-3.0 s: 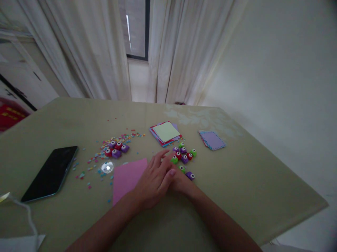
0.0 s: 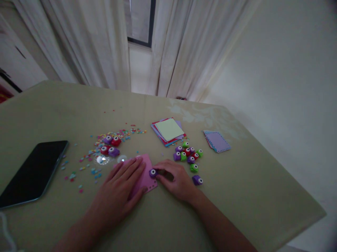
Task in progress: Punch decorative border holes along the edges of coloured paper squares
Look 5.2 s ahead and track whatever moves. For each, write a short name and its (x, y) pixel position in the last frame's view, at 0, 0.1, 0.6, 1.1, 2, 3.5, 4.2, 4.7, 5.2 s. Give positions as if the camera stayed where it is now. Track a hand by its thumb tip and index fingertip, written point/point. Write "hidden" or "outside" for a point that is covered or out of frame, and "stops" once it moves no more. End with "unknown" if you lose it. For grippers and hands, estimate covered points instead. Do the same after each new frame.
pink paper square: (141, 176) (141, 177) (141, 177) (140, 182) (143, 181) (140, 182) (132, 180) (147, 184) (143, 195)
purple craft punch: (153, 173) (153, 174) (153, 174) (154, 180) (153, 181) hidden hidden (162, 177) (180, 167)
left hand: (143, 186)/(146, 163) (143, 186)/(147, 163) (143, 187)/(147, 164) (143, 191)/(149, 166) (142, 185)/(150, 164) (151, 176)/(156, 158) (180, 171)/(187, 160) (146, 170)/(150, 159) (147, 196)/(153, 178)
right hand: (157, 176)/(151, 169) (157, 176)/(151, 170) (157, 178)/(151, 171) (156, 184)/(153, 178) (148, 179)/(158, 179) (149, 179)/(157, 178) unknown

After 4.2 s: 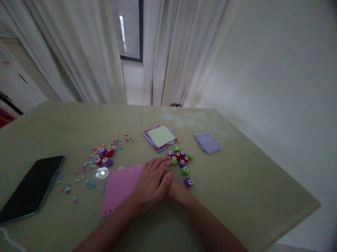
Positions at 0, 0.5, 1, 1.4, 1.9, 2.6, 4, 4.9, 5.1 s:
pink paper square: (123, 186) (138, 189) (134, 200) (131, 203) (132, 192) (132, 190) stops
purple craft punch: hidden (155, 182) (170, 170) stops
purple craft punch: (107, 162) (107, 162) (107, 162) (122, 161) (149, 178) (143, 183) (147, 177) (144, 181) (142, 181)
left hand: (169, 173)/(175, 163) (138, 176)/(142, 166) (140, 202)/(146, 184) (136, 215)/(143, 185) (137, 201)/(139, 175) (136, 200)/(140, 173) (133, 190)/(136, 174) (135, 194)/(137, 173) (135, 195)/(137, 173)

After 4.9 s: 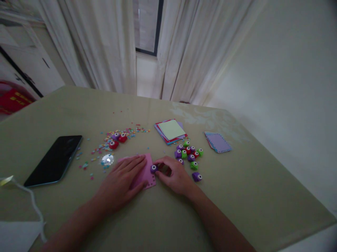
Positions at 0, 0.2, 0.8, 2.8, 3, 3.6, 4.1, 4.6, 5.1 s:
pink paper square: (142, 174) (142, 175) (142, 174) (124, 171) (140, 172) (145, 172) (142, 176) (144, 171) (143, 172)
purple craft punch: (154, 169) (152, 169) (153, 170) hidden (152, 174) (181, 163) stops
red craft punch: (123, 138) (123, 138) (123, 138) (123, 138) (123, 138) (123, 138) (140, 143) (159, 162) (157, 162)
left hand: (144, 180)/(147, 161) (144, 181)/(147, 161) (145, 180)/(147, 161) (158, 163)/(163, 149) (138, 164)/(143, 151) (141, 170)/(146, 158) (144, 182)/(149, 164) (145, 175)/(147, 158) (145, 175)/(147, 157)

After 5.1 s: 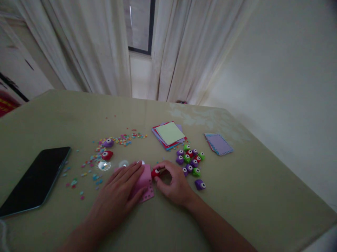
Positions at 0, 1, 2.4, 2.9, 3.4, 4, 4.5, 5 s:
pink paper square: (142, 183) (140, 185) (138, 186) (123, 188) (123, 188) (138, 191) (137, 198) (144, 186)
red craft punch: (156, 173) (150, 175) (151, 176) hidden hidden (178, 164) stops
red craft punch: (107, 155) (107, 155) (107, 155) (107, 155) (107, 155) (107, 155) (122, 153) (160, 172)
left hand: (144, 187)/(145, 166) (144, 188)/(145, 165) (140, 172)/(144, 155) (177, 158)/(180, 150) (161, 159)/(165, 147) (139, 178)/(142, 168) (141, 199)/(146, 179) (143, 190)/(145, 171)
right hand: (157, 178)/(153, 171) (153, 179)/(148, 174) (150, 172)/(157, 175) unknown

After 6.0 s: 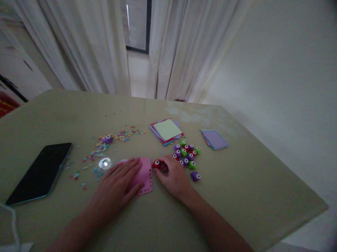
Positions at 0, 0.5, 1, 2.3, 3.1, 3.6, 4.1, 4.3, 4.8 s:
pink paper square: (141, 176) (141, 178) (141, 179) (142, 182) (142, 182) (138, 183) (141, 183) (140, 190) (139, 186)
red craft punch: (157, 164) (153, 167) (151, 167) (156, 174) (157, 178) (157, 180) (185, 171) stops
purple craft punch: (108, 139) (108, 139) (108, 139) (108, 139) (108, 139) (108, 139) (108, 139) (105, 140) (155, 148)
left hand: (141, 183)/(142, 163) (142, 184)/(143, 163) (143, 184)/(144, 163) (151, 165)/(157, 149) (171, 149)/(177, 143) (138, 175)/(142, 163) (143, 185)/(148, 167) (141, 186)/(147, 171) (143, 192)/(148, 167)
right hand: (156, 170)/(155, 164) (153, 172)/(151, 165) (153, 171)/(149, 166) (151, 163)/(157, 166) unknown

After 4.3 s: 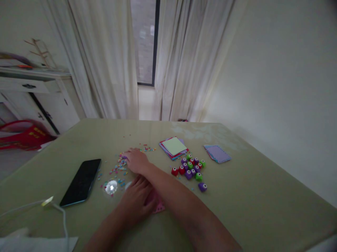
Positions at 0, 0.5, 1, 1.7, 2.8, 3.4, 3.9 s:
pink paper square: (155, 200) (154, 196) stops
purple craft punch: (125, 157) (164, 163) (168, 176) (167, 180) (163, 181) stops
right hand: (126, 158)/(121, 156) (163, 164)/(161, 160) (169, 180)/(166, 174) (167, 184)/(165, 179) (165, 185)/(161, 179) stops

